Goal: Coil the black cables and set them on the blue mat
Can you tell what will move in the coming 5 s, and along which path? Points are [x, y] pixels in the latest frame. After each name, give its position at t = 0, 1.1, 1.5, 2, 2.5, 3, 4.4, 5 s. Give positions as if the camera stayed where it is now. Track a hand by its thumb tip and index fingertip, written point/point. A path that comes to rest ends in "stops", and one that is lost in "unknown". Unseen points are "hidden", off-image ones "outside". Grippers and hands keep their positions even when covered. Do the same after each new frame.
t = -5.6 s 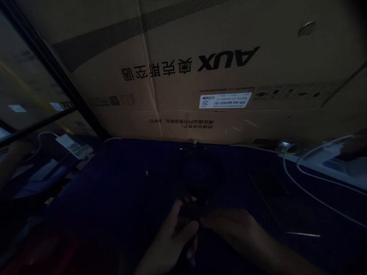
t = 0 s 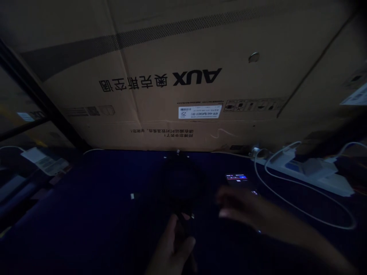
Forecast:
black coiled cable: [162, 229] [159, 232] [159, 233] [154, 242] [158, 250] [157, 247] [161, 245] [160, 243]
left hand: [193, 232]/[188, 215] [185, 226]/[176, 210] [187, 224]/[189, 220] [183, 222]/[181, 214] [186, 224]/[187, 219] [186, 225]/[186, 217] stops
right hand: [210, 219]/[206, 210] [190, 238]/[193, 236] [191, 241]/[192, 237] [196, 245]/[189, 239] [192, 247]/[191, 252] [190, 237]/[193, 250] [199, 253]/[205, 255] [192, 247]/[196, 258]

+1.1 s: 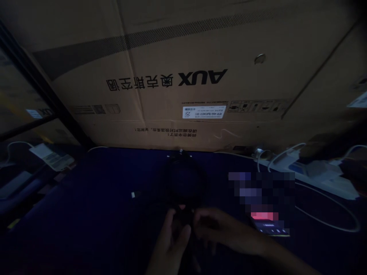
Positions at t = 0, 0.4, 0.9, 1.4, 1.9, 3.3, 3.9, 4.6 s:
black coiled cable: [163, 228] [163, 228] [158, 237] [162, 244] [161, 241] [164, 240] stops
left hand: [188, 222]/[178, 208] [191, 220]/[191, 217] [187, 218]/[184, 211] [190, 221]/[190, 216] [189, 221]/[189, 214] [190, 220]/[189, 212] [189, 219]/[188, 213] [191, 220]/[190, 219]
right hand: [193, 234]/[195, 233] [193, 237]/[194, 233] [199, 240]/[192, 235] [194, 242]/[194, 247] [193, 233]/[196, 246] [201, 248]/[207, 250] [194, 242]/[198, 253] [196, 231]/[202, 245]

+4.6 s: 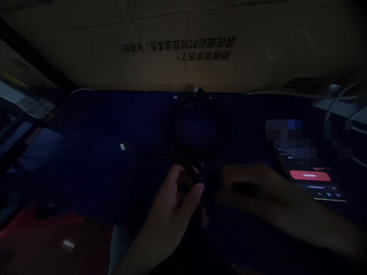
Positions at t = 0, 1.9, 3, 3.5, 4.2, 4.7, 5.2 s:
black coiled cable: [165, 196] [111, 206] [137, 196] [135, 195] [132, 197] [129, 200] [129, 200]
right hand: [212, 192]/[217, 207] [147, 223]/[152, 186] [185, 203]/[182, 195] [181, 201]/[177, 196] [180, 197]/[182, 201] [184, 195]/[177, 193] [174, 195]/[178, 201]

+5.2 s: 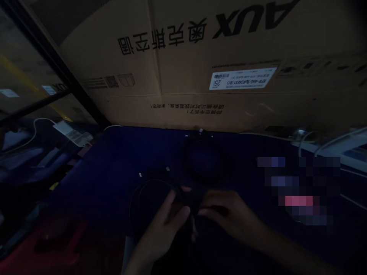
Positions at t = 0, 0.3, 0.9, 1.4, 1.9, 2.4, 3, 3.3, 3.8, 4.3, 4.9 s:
left hand: [189, 203]/[188, 190] [191, 205]/[189, 190] [190, 203]/[188, 189] [193, 209]/[191, 192] [191, 206]/[190, 191] [191, 204]/[188, 189] [191, 204]/[188, 189] [191, 204]/[189, 189] [194, 212]/[193, 191] [195, 214]/[192, 191] [192, 219]/[190, 189]
right hand: [195, 210]/[197, 218] [200, 203]/[202, 218] [201, 209]/[192, 204] [197, 206]/[200, 218] [199, 203]/[192, 192] [202, 212]/[197, 210] [202, 203]/[195, 202] [202, 209]/[192, 202] [197, 207]/[199, 218] [196, 209]/[204, 220] [205, 190]/[213, 203]

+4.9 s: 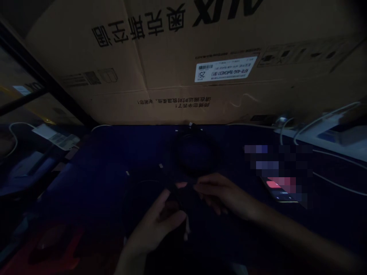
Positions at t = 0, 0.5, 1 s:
left hand: [183, 212]/[181, 183] [183, 196]/[181, 194] [136, 199]/[132, 201]
right hand: [195, 182]/[203, 194] [263, 169]/[254, 165] unknown

